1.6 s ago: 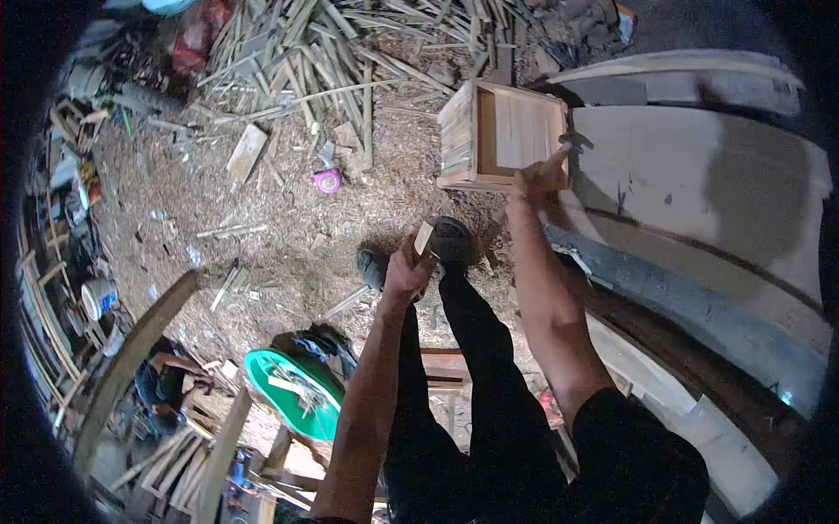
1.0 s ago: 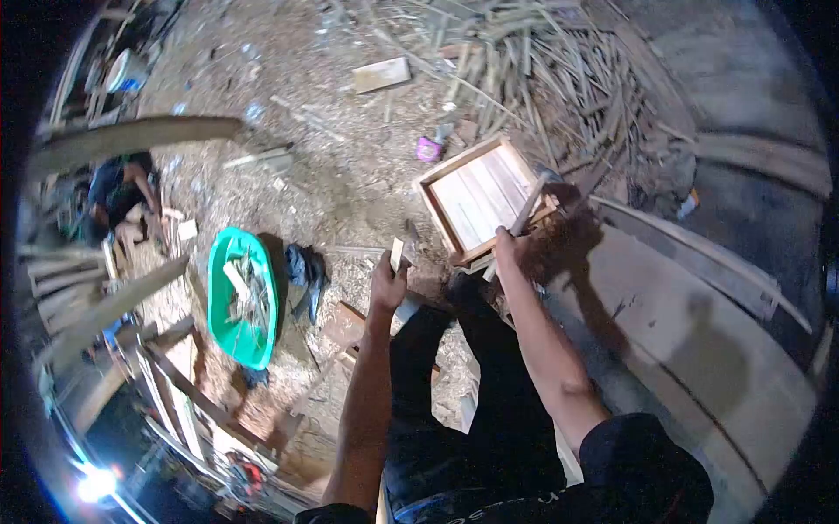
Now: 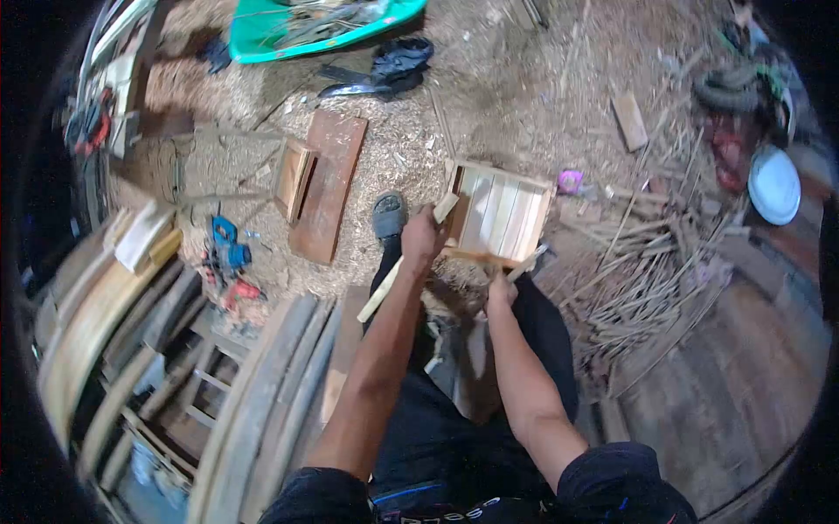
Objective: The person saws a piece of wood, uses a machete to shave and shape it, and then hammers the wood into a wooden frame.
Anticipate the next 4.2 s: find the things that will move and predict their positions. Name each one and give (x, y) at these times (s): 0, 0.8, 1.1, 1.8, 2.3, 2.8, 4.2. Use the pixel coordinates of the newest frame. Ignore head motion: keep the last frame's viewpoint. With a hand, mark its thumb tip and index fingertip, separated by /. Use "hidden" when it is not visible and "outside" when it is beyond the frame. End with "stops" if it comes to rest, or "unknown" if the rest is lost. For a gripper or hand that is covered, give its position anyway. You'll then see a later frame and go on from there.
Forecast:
wooden box stool: (498, 216) (479, 193) stops
wooden-handled hammer: (522, 267) (271, 108) (222, 151) (251, 143) (257, 141) (274, 114) (325, 122)
pale wood strip: (406, 259) (228, 247) (227, 260) (268, 188) (293, 189) (297, 153) (332, 190)
left hand: (443, 221)/(434, 211) (227, 235)/(233, 238) (224, 240)/(218, 236) (266, 176)/(268, 176) (273, 169)/(275, 170) (292, 142)/(289, 146) (334, 141)/(331, 142)
right hand: (495, 264)/(493, 272) (263, 141)/(279, 148) (229, 181)/(243, 180) (258, 156)/(265, 155) (270, 155)/(272, 150) (286, 128)/(292, 123) (335, 131)/(339, 128)

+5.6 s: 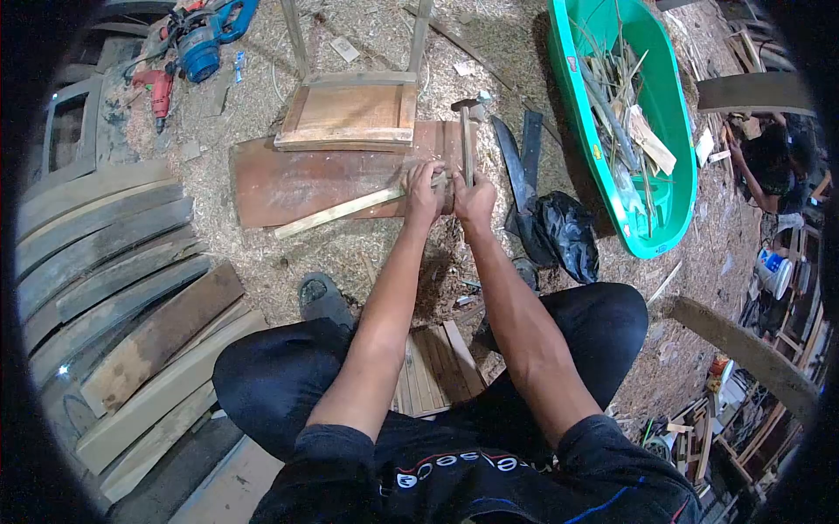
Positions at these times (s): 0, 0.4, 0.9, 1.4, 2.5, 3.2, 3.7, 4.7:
wooden-handled hammer: (467, 148) (465, 148) (471, 163) (471, 165) (468, 155) (471, 170) (472, 212) (474, 211)
right hand: (456, 173)/(464, 174) (454, 174)/(460, 172) (461, 186)/(465, 187) (459, 190)/(466, 194) (455, 180)/(462, 181) (464, 197)/(468, 198) (477, 244)/(485, 240) (478, 243)/(485, 239)

